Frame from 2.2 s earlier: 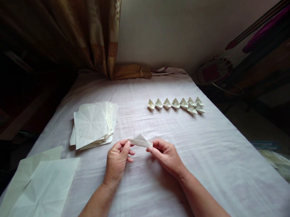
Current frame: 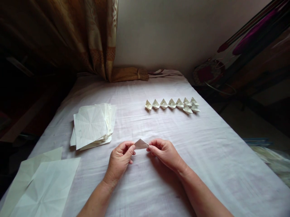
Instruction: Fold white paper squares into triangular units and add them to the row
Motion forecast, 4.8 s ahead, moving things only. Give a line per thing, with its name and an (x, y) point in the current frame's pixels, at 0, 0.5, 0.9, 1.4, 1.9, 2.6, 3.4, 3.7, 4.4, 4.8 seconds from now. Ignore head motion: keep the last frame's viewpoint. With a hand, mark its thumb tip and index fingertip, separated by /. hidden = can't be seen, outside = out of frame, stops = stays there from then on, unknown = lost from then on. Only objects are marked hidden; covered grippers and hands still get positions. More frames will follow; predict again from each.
left hand: (136, 146)/(135, 146) (134, 144)/(132, 140) (136, 145)/(133, 145) (135, 148)/(134, 146) (133, 147)/(135, 146) (135, 147)/(132, 141) (134, 147)/(134, 144) (133, 145)/(133, 143) stops
right hand: (149, 147)/(148, 151) (151, 146)/(150, 152) (150, 148)/(149, 152) (152, 148)/(149, 148) (151, 144)/(149, 144) (151, 144)/(150, 147) (150, 144)/(148, 144) (148, 147)/(147, 146) (148, 145)/(146, 148) (146, 147)/(143, 145)

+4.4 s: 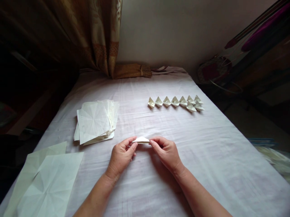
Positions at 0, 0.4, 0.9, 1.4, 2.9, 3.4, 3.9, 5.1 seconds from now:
small folded white paper: (142, 140) (140, 139) (141, 141) (138, 143) (142, 145) (146, 149) (144, 149) (141, 145)
left hand: (138, 143)/(136, 138) (136, 144)/(136, 138) (135, 145)/(138, 139) (132, 145)/(136, 137) (141, 143)/(143, 139) (144, 147)/(146, 145) (148, 152)/(146, 144) (144, 145)/(142, 142)
right hand: (151, 142)/(148, 144) (148, 143)/(146, 142) (150, 144)/(145, 142) (146, 149)/(139, 145) (152, 141)/(147, 138) (149, 141)/(148, 145) (149, 140)/(148, 145) (146, 144)/(144, 149)

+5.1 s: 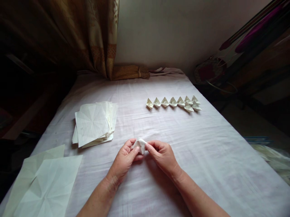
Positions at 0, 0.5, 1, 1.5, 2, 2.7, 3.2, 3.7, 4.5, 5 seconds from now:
small folded white paper: (140, 146) (139, 148) (140, 149) (140, 149) (143, 149) (137, 142) (138, 147) (139, 153) (145, 145) (146, 146)
left hand: (143, 146)/(141, 143) (141, 142)/(141, 144) (142, 143)/(143, 144) (142, 144)/(144, 145) (144, 145)/(144, 145) (142, 144)/(139, 143) (139, 142)/(138, 146) (139, 144)/(138, 152) (143, 159)/(152, 149) (140, 157)/(148, 151)
right hand: (146, 144)/(144, 149) (145, 147)/(142, 147) (147, 146)/(143, 147) (146, 145)/(142, 147) (148, 144)/(148, 150) (143, 149)/(143, 153) (143, 150)/(145, 158) (145, 147)/(145, 154) (151, 142)/(151, 143) (151, 156)/(146, 145)

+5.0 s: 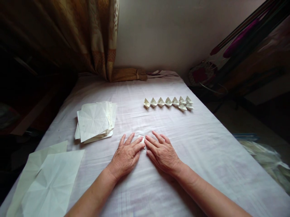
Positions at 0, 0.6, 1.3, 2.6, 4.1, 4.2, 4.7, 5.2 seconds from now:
small folded white paper: (143, 142) (142, 141) (142, 140) (143, 143) (144, 151) (143, 154) (142, 166) (141, 166)
left hand: (138, 151)/(145, 146) (138, 152)/(145, 147) (138, 152)/(145, 147) (136, 147)/(143, 140) (141, 148)/(140, 143) (141, 151)/(139, 146) (142, 160)/(139, 163) (139, 159)/(134, 163)
right hand: (148, 150)/(144, 140) (146, 151)/(142, 136) (148, 156)/(144, 141) (143, 163)/(142, 144) (151, 152)/(148, 143) (148, 152)/(145, 146) (143, 158)/(143, 162) (145, 157)/(146, 162)

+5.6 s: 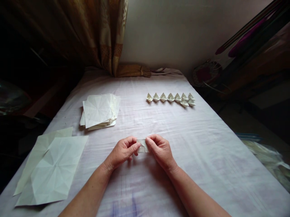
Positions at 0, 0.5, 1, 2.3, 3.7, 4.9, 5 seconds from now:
small folded white paper: (143, 146) (142, 138) (139, 140) (142, 140) stops
left hand: (142, 143)/(138, 148) (142, 142)/(137, 134) (136, 141)/(136, 135) (140, 145)/(143, 142) (135, 138)/(135, 140) stops
right hand: (146, 139)/(147, 144) (146, 142)/(147, 132) (146, 145)/(141, 141) (145, 144)/(143, 140) (146, 138)/(147, 140) (146, 136)/(143, 135) (145, 136)/(143, 135)

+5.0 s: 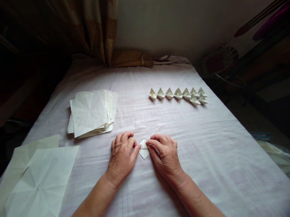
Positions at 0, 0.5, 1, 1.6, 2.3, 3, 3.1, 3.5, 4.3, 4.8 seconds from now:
left hand: (137, 145)/(136, 148) (136, 145)/(141, 142) (136, 148)/(147, 141) (135, 147)/(145, 141) (135, 146)/(143, 141) (136, 145)/(139, 141) (141, 144)/(140, 140) (142, 144)/(143, 140) (143, 147)/(141, 146) (137, 153)/(141, 151)
right hand: (149, 145)/(146, 144) (148, 144)/(147, 145) (155, 144)/(152, 143) (150, 145)/(151, 145) (152, 145)/(151, 142) (151, 145)/(150, 145) (151, 145)/(150, 145) (150, 147)/(150, 142) (149, 152)/(149, 141) (149, 152)/(147, 154)

